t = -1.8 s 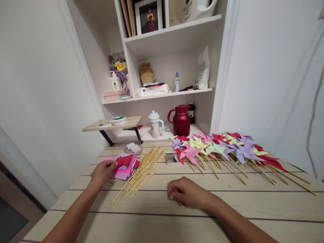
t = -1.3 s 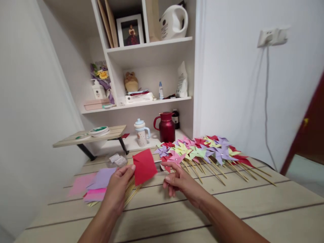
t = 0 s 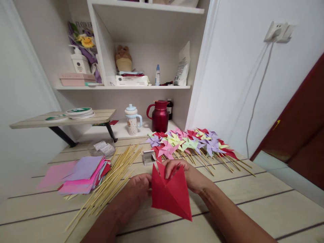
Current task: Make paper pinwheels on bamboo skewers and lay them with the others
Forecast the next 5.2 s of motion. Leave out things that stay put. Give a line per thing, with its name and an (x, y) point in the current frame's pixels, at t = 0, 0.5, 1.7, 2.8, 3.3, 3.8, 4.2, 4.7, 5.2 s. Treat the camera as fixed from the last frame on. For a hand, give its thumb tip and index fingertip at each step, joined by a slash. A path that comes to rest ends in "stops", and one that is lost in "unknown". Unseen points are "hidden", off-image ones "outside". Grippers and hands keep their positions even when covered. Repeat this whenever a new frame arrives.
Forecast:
red paper square folded into a pinwheel: (171, 191) (147, 161) (152, 170) (143, 164) (145, 167) (145, 164) (147, 165) stops
left hand: (152, 178)/(162, 183) (142, 165)/(143, 161) (148, 170)/(154, 163) (138, 164)/(140, 158) (140, 165)/(143, 158) (139, 164)/(144, 156) (143, 167)/(147, 160) (148, 169)/(152, 165) (152, 171)/(154, 163)
right hand: (168, 177)/(168, 178) (173, 153)/(160, 153) (163, 165)/(163, 159) (167, 163)/(164, 149) (158, 175)/(152, 173) (157, 176)/(153, 177) (155, 171)/(157, 175) (156, 171)/(159, 178) (156, 170)/(161, 178)

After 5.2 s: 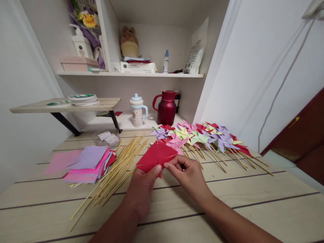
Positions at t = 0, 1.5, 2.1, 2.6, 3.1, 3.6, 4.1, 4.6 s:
red paper square folded into a pinwheel: (157, 157) (164, 174) (175, 158) (168, 164) (166, 166) (143, 156) (153, 161) (153, 159)
left hand: (162, 164)/(163, 156) (157, 174)/(164, 169) (145, 155)/(147, 151) (166, 165)/(163, 165) (166, 167)/(164, 170) (144, 154)/(145, 157) (149, 158)/(154, 161) (155, 161)/(157, 164)
right hand: (166, 163)/(171, 172) (168, 169)/(165, 162) (175, 157)/(173, 155) (169, 165)/(167, 162) (167, 168)/(164, 164) (172, 164)/(171, 142) (166, 174)/(159, 170) (163, 170)/(164, 173)

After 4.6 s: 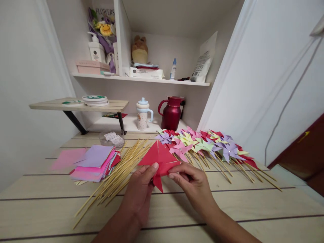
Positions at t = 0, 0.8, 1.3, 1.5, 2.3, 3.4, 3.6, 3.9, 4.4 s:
red paper square folded into a pinwheel: (159, 162) (161, 162) (161, 161) (168, 168) (176, 169) (175, 164) (174, 165) (164, 165) (155, 160)
left hand: (162, 164)/(163, 167) (164, 166)/(163, 169) (162, 165)/(159, 171) (166, 169)/(162, 173) (166, 168)/(161, 162) (172, 170)/(171, 161) (171, 167)/(171, 161) (163, 164)/(165, 165) (154, 159)/(155, 160)
right hand: (169, 174)/(169, 177) (169, 172)/(173, 178) (181, 163)/(184, 148) (179, 169)/(184, 142) (175, 170)/(175, 165) (177, 168)/(173, 159) (175, 169)/(171, 160) (183, 159)/(176, 157) (179, 176)/(165, 170)

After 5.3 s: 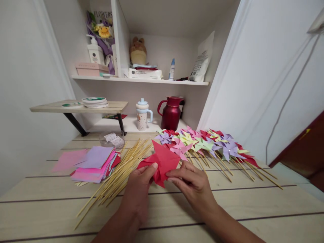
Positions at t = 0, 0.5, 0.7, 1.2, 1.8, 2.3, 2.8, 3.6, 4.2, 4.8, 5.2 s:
red paper square folded into a pinwheel: (160, 162) (164, 162) (164, 162) (165, 162) (165, 162) (165, 164) (174, 171) (174, 171) (177, 171) (176, 163) (174, 164)
left hand: (159, 161)/(165, 165) (163, 165)/(166, 168) (164, 164)/(167, 164) (166, 166)/(168, 164) (166, 166)/(167, 166) (162, 166)/(162, 166) (166, 172)/(169, 173) (165, 172)/(168, 172) (166, 169)/(165, 168) (174, 171)/(168, 164) (176, 171)/(172, 164)
right hand: (170, 176)/(167, 178) (171, 171)/(172, 177) (171, 171)/(172, 177) (171, 170)/(172, 177) (171, 171)/(173, 178) (181, 163)/(182, 151) (173, 172)/(175, 157) (171, 178)/(172, 173) (174, 172)/(172, 165) (179, 164)/(175, 157) (176, 167)/(171, 159)

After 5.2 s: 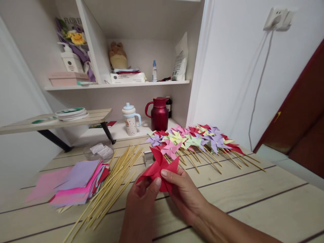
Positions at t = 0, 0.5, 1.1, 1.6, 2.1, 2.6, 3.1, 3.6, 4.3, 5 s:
red paper square folded into a pinwheel: (160, 170) (160, 170) (160, 172) (145, 170) (141, 170) (147, 170) (151, 167) (153, 168) (153, 169) (154, 173)
left hand: (162, 177)/(160, 170) (163, 178)/(159, 172) (159, 175)/(157, 175) (145, 169)/(149, 175) (141, 168)/(145, 174) (145, 171)/(148, 178) (150, 172)/(152, 174) (153, 173)/(154, 176) (153, 173)/(155, 175) (153, 175)/(153, 178)
right hand: (162, 173)/(158, 165) (162, 173)/(157, 165) (161, 174)/(157, 165) (162, 170)/(159, 167) (161, 178)/(154, 170) (159, 181)/(156, 182) (160, 173)/(163, 178) (161, 174)/(164, 180) (162, 175)/(166, 182) (167, 170)/(166, 150)

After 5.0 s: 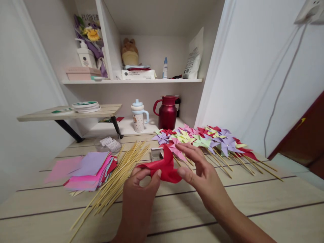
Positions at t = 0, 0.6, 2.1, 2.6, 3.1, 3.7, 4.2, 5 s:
red paper square folded into a pinwheel: (163, 168) (168, 169) (167, 171) (153, 166) (132, 156) (129, 156) (133, 156) (135, 157)
small open box of pins: (156, 154) (156, 154) (156, 154) (156, 154) (156, 154) (156, 154) (158, 156) (159, 164)
left hand: (162, 170)/(162, 173) (167, 172)/(167, 172) (169, 176)/(168, 179) (154, 168)/(153, 171) (136, 159)/(133, 159) (133, 160)/(129, 159) (135, 159)/(133, 158) (137, 160)/(135, 161)
right hand: (177, 166)/(176, 147) (170, 175)/(171, 175) (169, 175)/(175, 180) (186, 154)/(177, 151) (180, 155)/(177, 158) (163, 151)/(159, 142) (167, 154)/(164, 153) (169, 166)/(163, 164)

